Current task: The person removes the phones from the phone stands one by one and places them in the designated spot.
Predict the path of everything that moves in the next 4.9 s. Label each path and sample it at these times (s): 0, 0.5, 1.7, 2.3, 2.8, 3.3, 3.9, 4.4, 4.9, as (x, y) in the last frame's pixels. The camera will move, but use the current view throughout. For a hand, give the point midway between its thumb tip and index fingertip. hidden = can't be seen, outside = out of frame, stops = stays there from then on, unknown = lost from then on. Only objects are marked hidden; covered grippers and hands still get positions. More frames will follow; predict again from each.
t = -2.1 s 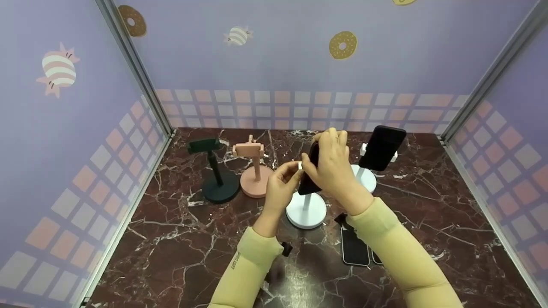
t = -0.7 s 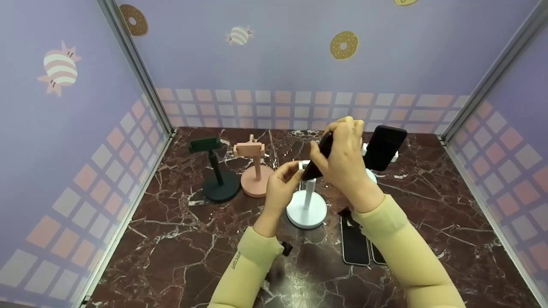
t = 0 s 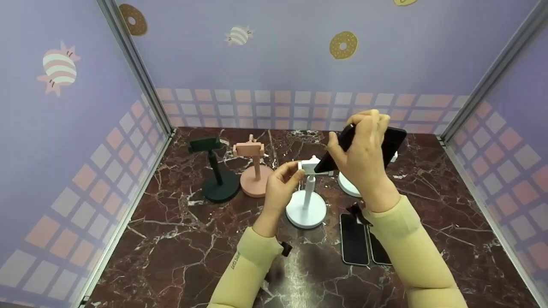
black smartphone: (338, 149) (353, 154) (387, 201) (404, 224) (412, 233) (413, 235) (409, 239) stops
tall white phone stand: (309, 192) (309, 192) (309, 192) (310, 192) (307, 183) (303, 168) (297, 163) stops
left hand: (301, 164) (299, 165) (310, 180) (311, 179) (307, 170) (303, 153) (297, 149) stops
right hand: (338, 126) (352, 131) (382, 173) (397, 194) (399, 205) (400, 210) (395, 212) (390, 210) (390, 211)

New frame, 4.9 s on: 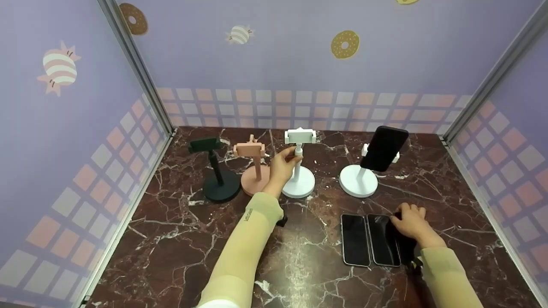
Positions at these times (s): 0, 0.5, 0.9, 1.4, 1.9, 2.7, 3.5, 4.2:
left hand: (297, 149) (297, 149) (297, 149) (297, 150) (296, 152) (309, 168) (362, 145) (363, 147)
right hand: (391, 211) (392, 213) (392, 214) (392, 213) (392, 212) (394, 190) (393, 152) (389, 153)

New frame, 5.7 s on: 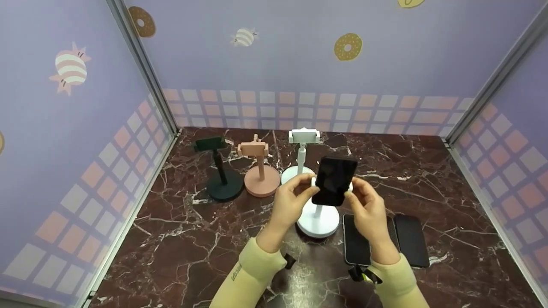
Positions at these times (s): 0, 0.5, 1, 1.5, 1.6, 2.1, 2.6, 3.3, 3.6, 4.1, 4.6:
black smartphone: (334, 181) (328, 193) (328, 195) (329, 195) (329, 195) (329, 195) (327, 194) (322, 194) stops
left hand: (315, 179) (310, 189) stops
right hand: (343, 182) (337, 192) (337, 195) (338, 196) (338, 195) (343, 182) (330, 172) (306, 171) (308, 174) stops

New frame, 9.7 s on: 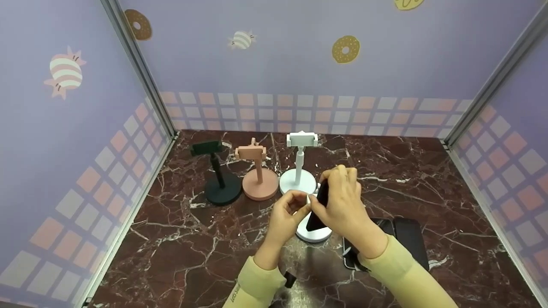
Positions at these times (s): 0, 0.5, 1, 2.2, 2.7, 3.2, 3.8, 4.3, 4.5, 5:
black smartphone: (319, 204) (319, 205) (319, 203) (334, 189) (345, 185) (361, 189) (375, 190) (389, 199) (396, 202) (412, 213)
right hand: (314, 184) (312, 185) (311, 185) (329, 170) (343, 165) (364, 163) (377, 165) (389, 172) (397, 175) (412, 185)

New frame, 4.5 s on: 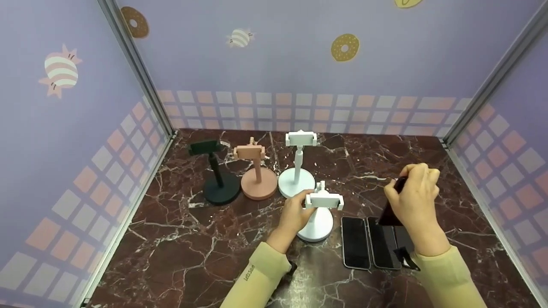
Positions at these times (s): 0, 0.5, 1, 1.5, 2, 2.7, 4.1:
black smartphone: (396, 202) (412, 213) (433, 226) (444, 236) (442, 240) (436, 243) (436, 244)
short white phone stand: (319, 215) (318, 214) (325, 201) (336, 183) (338, 177) stops
left hand: (314, 194) (313, 191) (321, 183) (333, 166) (338, 160) stops
right hand: (396, 174) (412, 185) (426, 198) (428, 208) (428, 214) (419, 211) (414, 213)

